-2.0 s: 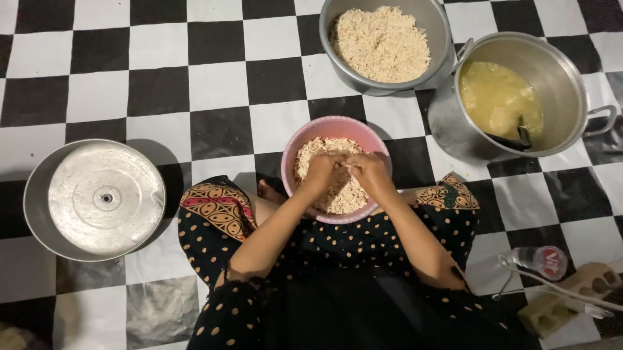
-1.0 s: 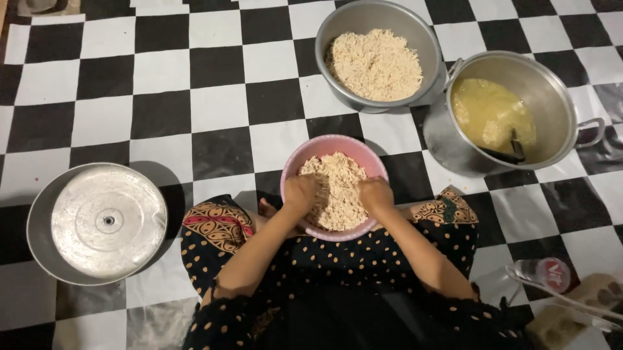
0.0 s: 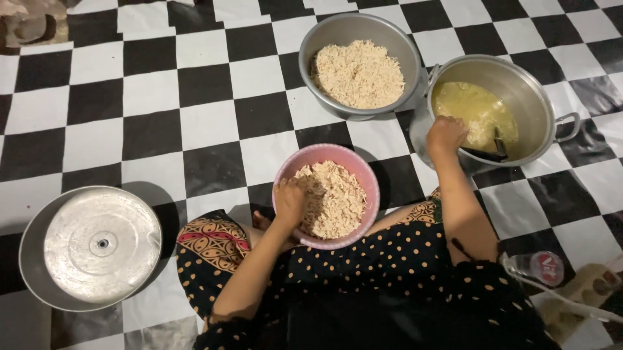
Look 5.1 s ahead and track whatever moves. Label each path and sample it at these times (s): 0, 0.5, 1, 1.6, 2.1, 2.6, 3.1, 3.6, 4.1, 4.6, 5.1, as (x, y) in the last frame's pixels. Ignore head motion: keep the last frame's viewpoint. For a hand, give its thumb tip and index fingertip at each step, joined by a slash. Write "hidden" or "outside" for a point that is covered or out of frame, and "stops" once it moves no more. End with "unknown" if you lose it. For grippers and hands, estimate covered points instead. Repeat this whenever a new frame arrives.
large aluminium pot with handles: (488, 113) (467, 126) (451, 143) (451, 138) stops
black tongs: (493, 153) (493, 153) (493, 153) (463, 157) (468, 148) (451, 140) (439, 150) (445, 166) (447, 148) (483, 128) (485, 133)
boiled chicken breast: hidden hidden hidden hidden hidden hidden (412, 156) (414, 165) (415, 141) (447, 115) (451, 117)
left hand: (303, 188)/(300, 187) (310, 190)/(307, 187) (312, 192)/(309, 185) (419, 168)/(427, 145) (440, 154)/(437, 156) (321, 147)/(325, 140) (243, 164)/(245, 158) stops
right hand: (439, 123)/(440, 124) (425, 153)/(426, 153) (396, 174)/(402, 165) (463, 163)/(464, 165) (464, 174)/(479, 132) (474, 154)/(470, 147) (471, 148)/(454, 138) (466, 158)/(458, 155) (478, 151)/(474, 154) (515, 149)/(510, 150) (518, 159)/(514, 157)

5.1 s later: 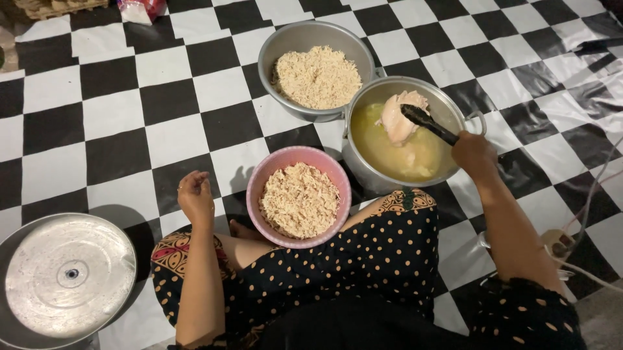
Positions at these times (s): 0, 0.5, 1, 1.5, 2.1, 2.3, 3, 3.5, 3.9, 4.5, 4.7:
black tongs: (432, 125) (452, 114) (387, 136) (327, 167) (411, 160) (422, 166) stops
boiled chicken breast: (402, 115) (418, 99) (343, 130) (277, 186) (293, 178) (289, 179) (281, 185) (277, 190) (278, 186) stops
small strip of chicken meat: hidden hidden hidden hidden hidden hidden hidden (298, 181) (308, 181) (293, 189) (297, 197)
left hand: (206, 182)/(207, 177) (205, 183)/(207, 177) (205, 183)/(206, 178) (214, 186)/(215, 180) (296, 187)/(278, 165) (287, 187)/(284, 174) (302, 222)/(303, 218) (288, 199)/(286, 194) (270, 192)/(274, 185) (297, 197)/(294, 182) (294, 194)/(294, 188)
right hand: (464, 147)/(462, 145) (481, 139)/(485, 138) (419, 159)/(421, 160) (364, 177)/(366, 177) (434, 165)/(446, 152) (365, 144)/(359, 143) (309, 217)/(305, 213) (308, 183)/(304, 172) (309, 192)/(305, 174) (300, 191)/(293, 186) (300, 204)/(297, 196)

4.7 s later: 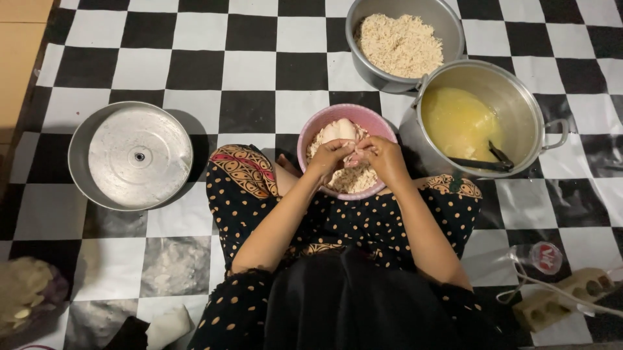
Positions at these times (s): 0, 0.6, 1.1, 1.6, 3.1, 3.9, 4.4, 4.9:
left hand: (355, 147)/(355, 142) (356, 157)/(355, 149) (360, 156)/(356, 154) (355, 157)/(353, 150) (348, 153)/(348, 153) (351, 159)/(350, 155) (350, 152)/(351, 150) (349, 157)/(347, 151)
right hand: (358, 157)/(358, 148) (370, 157)/(368, 153) (371, 160)/(367, 153) (375, 158)/(372, 150) (365, 159)/(363, 149) (372, 160)/(364, 151) (376, 159)/(370, 150) (366, 155)/(365, 149)

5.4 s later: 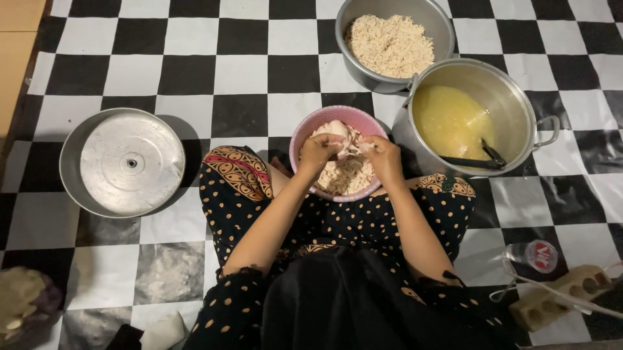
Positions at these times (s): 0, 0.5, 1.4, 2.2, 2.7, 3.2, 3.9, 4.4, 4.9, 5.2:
small strip of chicken meat: (352, 145) (362, 136) hidden (355, 153) (356, 155) (356, 151) (355, 145) (357, 144) (357, 151) (358, 150)
left hand: (341, 147)/(340, 139) (351, 147)/(349, 136) (331, 160)/(332, 151) (348, 168)/(350, 157) (349, 162)/(348, 153) (335, 178)/(332, 176) (342, 143)/(340, 136) (348, 144)/(347, 137) (344, 149)/(346, 143) (346, 152)/(347, 148)
right hand: (365, 155)/(359, 142) (366, 142)/(365, 131) (374, 153)/(370, 146) (355, 159)/(355, 150) (363, 159)/(363, 143) (366, 161)/(368, 155) (371, 155)/(367, 145) (367, 150)/(366, 142) (362, 152)/(360, 145) (362, 152)/(359, 146)

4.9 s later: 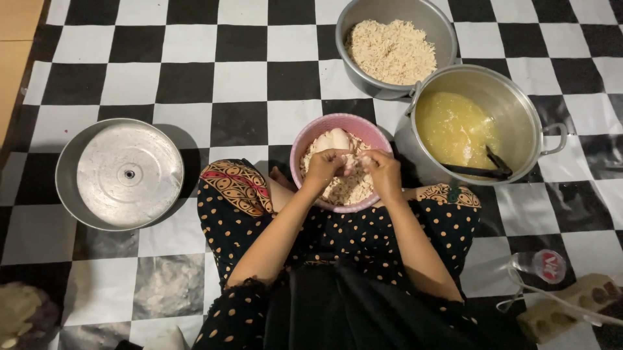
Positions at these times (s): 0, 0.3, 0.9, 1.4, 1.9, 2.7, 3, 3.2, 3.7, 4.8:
small strip of chicken meat: (356, 160) (357, 159) (355, 152) (358, 146) (359, 149) (360, 154) (350, 159) (351, 158) (353, 157) (354, 153)
left hand: (344, 158)/(346, 151) (345, 161)/(347, 157) (356, 158)/(353, 150) (353, 156)/(352, 147) (333, 179)/(335, 179) (345, 163)/(346, 159) (346, 156)/(347, 150) (353, 163)/(351, 156) (348, 159)/(348, 153) (346, 163)/(344, 140)

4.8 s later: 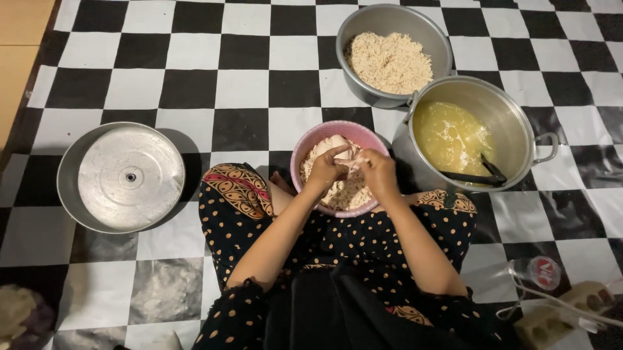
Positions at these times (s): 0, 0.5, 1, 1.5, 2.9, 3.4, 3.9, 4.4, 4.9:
small strip of chicken meat: (353, 161) (361, 148) (360, 157) (359, 165) (356, 165) (351, 170) (353, 174) stops
left hand: (345, 171)/(344, 148) (359, 151)/(357, 132) (335, 175)/(334, 173) (337, 175)/(337, 170) (351, 167)/(348, 164) (350, 169)/(347, 174) (348, 173)/(351, 177) (345, 178)/(346, 167) (347, 172)/(347, 167)
right hand: (360, 165)/(356, 160) (369, 153)/(369, 141) (373, 177)/(363, 169) (362, 170)/(365, 159) (365, 168)/(367, 157) (356, 178)/(357, 164) (360, 176)/(354, 167) (368, 176)/(360, 168) (361, 178)/(356, 169)

